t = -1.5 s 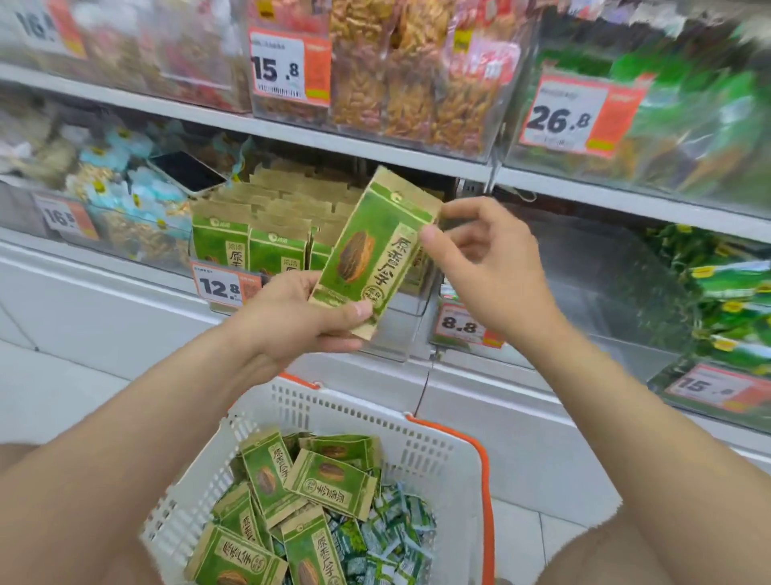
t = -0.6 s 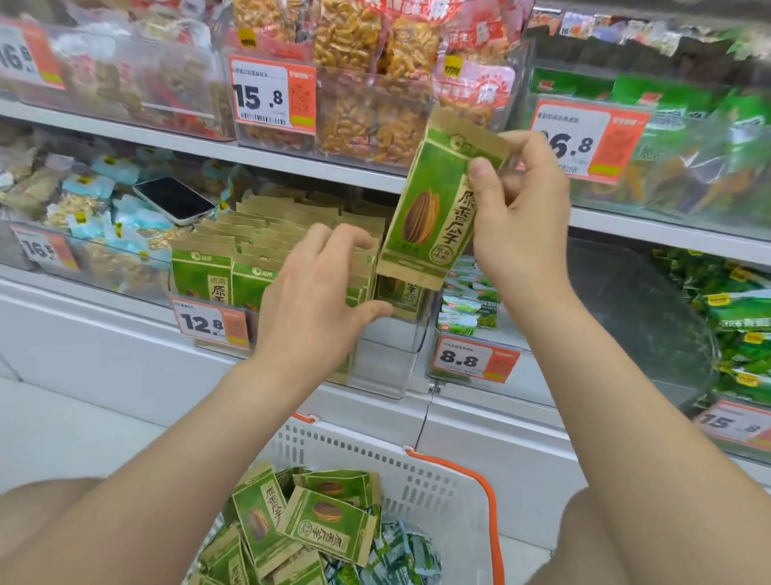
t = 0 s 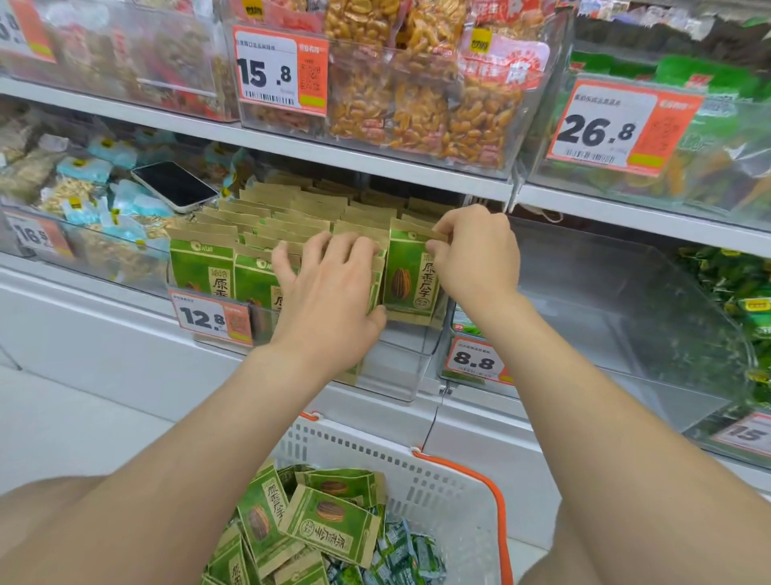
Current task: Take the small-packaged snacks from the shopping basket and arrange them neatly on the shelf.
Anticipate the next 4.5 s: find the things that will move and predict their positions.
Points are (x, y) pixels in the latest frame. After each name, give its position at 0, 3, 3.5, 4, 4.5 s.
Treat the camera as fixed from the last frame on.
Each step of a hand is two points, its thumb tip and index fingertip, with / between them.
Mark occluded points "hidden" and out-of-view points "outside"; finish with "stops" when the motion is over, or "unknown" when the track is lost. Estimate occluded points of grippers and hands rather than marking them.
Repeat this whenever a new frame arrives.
green sunflower seed packet: (304, 573) (377, 560) (387, 434) (438, 279) (411, 288)
left hand: (384, 304)/(375, 247) (358, 524)/(376, 512) (376, 335)/(380, 368) (343, 256)/(348, 242) (371, 291)/(374, 260)
right hand: (438, 238)/(435, 235) (420, 507)/(416, 500) (403, 426)/(409, 387) (448, 259)/(470, 237) (405, 265)/(422, 239)

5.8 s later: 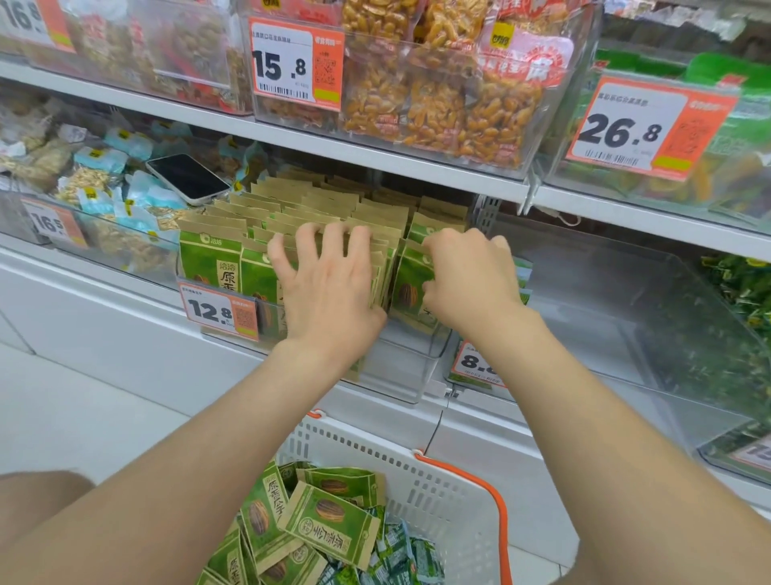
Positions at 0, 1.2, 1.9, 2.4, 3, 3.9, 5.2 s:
green sunflower seed packet: (413, 286) (405, 340) (404, 337) (405, 293) (407, 287) (411, 295) (410, 286)
left hand: (378, 311)/(363, 240) (380, 312)/(369, 240) (380, 312)/(370, 242) (378, 312)/(368, 242) (378, 311)/(371, 242) (384, 311)/(369, 244) (395, 312)/(371, 238)
right hand: (435, 282)/(433, 266) (395, 334)/(417, 287) (418, 308)/(421, 275) (426, 280)/(425, 246) (431, 277)/(429, 244) (432, 288)/(440, 231) (420, 276)/(441, 221)

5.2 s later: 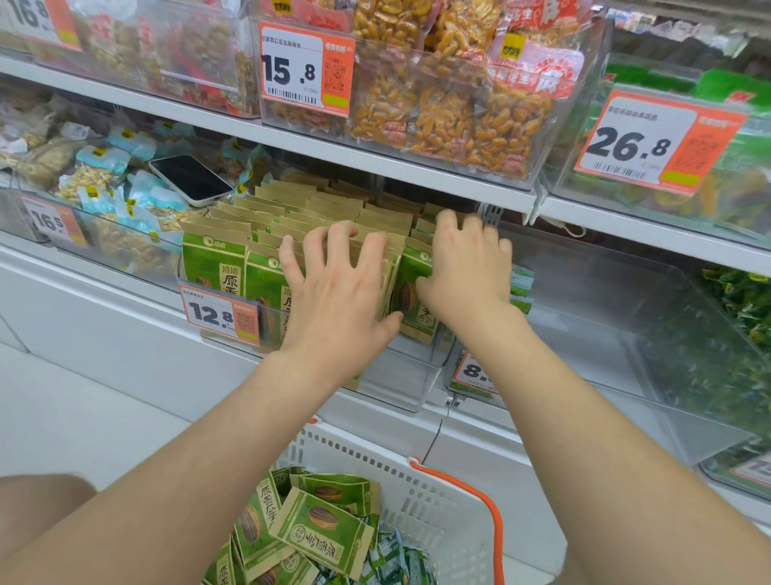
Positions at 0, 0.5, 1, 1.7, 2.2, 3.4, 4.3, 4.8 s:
green sunflower seed packet: (413, 293) (427, 306) (427, 306) (427, 306) (427, 306) (427, 306) hidden hidden
green sunflower seed packet: (322, 532) (322, 532) (322, 532) outside (379, 574) (491, 249) (415, 301) (429, 309)
left hand: (398, 319)/(376, 245) (339, 338)/(334, 342) (287, 566)/(318, 536) (307, 564)/(331, 526) (369, 546)/(372, 524) (383, 291)/(384, 256) (385, 315)/(378, 261) (361, 333)/(337, 355)
right hand: (423, 284)/(446, 229) (373, 368)/(389, 364) (364, 530)/(360, 538) (395, 523)/(385, 527) (416, 503)/(412, 506) (527, 233)/(541, 216) (442, 271)/(443, 249) (391, 340)/(402, 342)

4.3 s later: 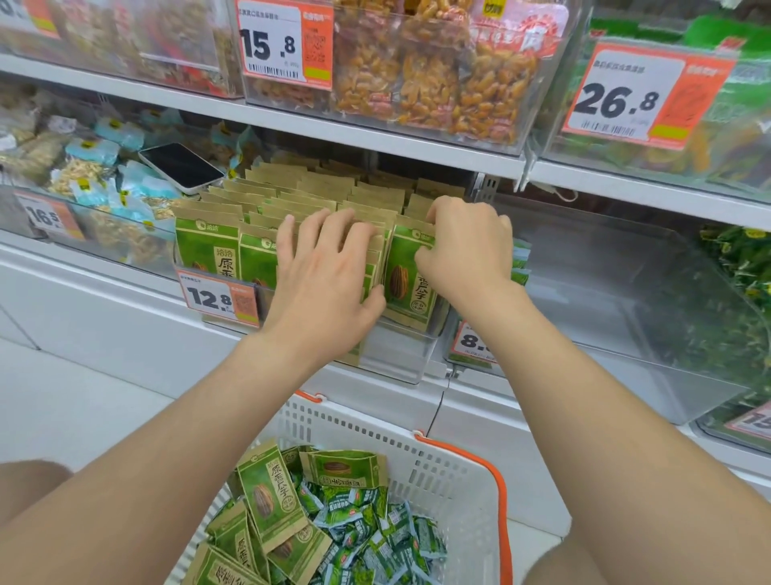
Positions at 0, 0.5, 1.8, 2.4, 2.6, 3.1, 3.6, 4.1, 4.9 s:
green sunflower seed packet: (343, 468) (343, 468) hidden (403, 485) (420, 450) (403, 343) (427, 250) (403, 281) (403, 289)
left hand: (380, 289)/(371, 236) (356, 306)/(333, 328) (337, 477)/(349, 470) (397, 447)/(387, 457) (396, 412)/(407, 415) (378, 305)/(393, 306) (364, 291)/(368, 245) (364, 303)/(370, 247) (334, 416)/(318, 415)
right hand: (436, 244)/(436, 221) (384, 310)/(396, 312) (391, 449)/(376, 438) (435, 429)/(441, 421) (413, 415)/(415, 384) (414, 302)/(419, 289) (439, 232)/(453, 207) (414, 264)/(425, 241) (346, 379)/(359, 383)

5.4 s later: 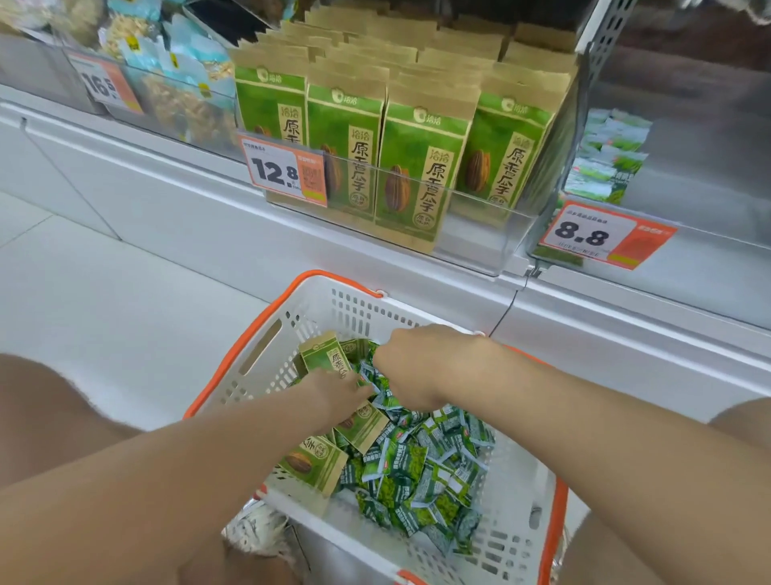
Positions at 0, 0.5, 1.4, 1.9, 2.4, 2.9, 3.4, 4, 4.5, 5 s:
green sunflower seed packet: (326, 358) (314, 356) (439, 323) (499, 247) (500, 200) (575, 60) (490, 153) (495, 148) (502, 162) (502, 162)
left hand: (318, 412)/(363, 383) (334, 378)/(347, 377) (409, 319)/(425, 311) (456, 282)/(465, 263) (496, 313)/(493, 245) (441, 194)/(443, 157) (437, 194)/(439, 185) (435, 198)/(432, 189) (360, 365)/(346, 373) (314, 442)/(324, 442)
right hand: (407, 369)/(404, 378) (397, 367)/(396, 371) (449, 344)/(460, 319) (526, 165)/(538, 151) (530, 127)/(535, 136) (608, 16)/(611, 8) (503, 150)/(519, 137) (495, 152)/(541, 89) (427, 360)/(432, 367) (390, 392)/(387, 396)

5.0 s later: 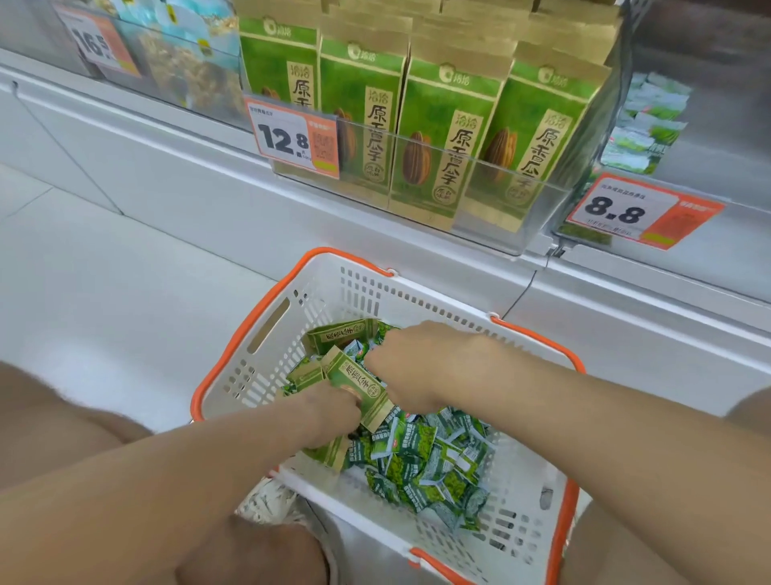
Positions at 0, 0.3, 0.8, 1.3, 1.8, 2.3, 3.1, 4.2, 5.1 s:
green sunflower seed packet: (329, 449) (351, 415) (444, 288) (536, 240) (561, 149) (602, 59) (519, 130) (525, 146) (525, 146)
green sunflower seed packet: (345, 431) (345, 431) (345, 431) (345, 431) (345, 431) (345, 431) (345, 431) (326, 420) (474, 365)
left hand: (324, 421)/(334, 421) (364, 384)/(370, 386) (385, 272)/(392, 262) (506, 205)/(518, 241) (517, 118)/(540, 146) (478, 129)/(492, 93) (478, 157)/(476, 152) (320, 380)/(338, 366) (450, 290)/(442, 295)
right hand: (404, 374)/(400, 378) (414, 353)/(416, 361) (452, 319)/(500, 306) (510, 168)/(541, 177) (574, 102)/(576, 74) (603, 32)/outside (520, 147)/(564, 80) (418, 354)/(416, 358) (444, 340)/(461, 315)

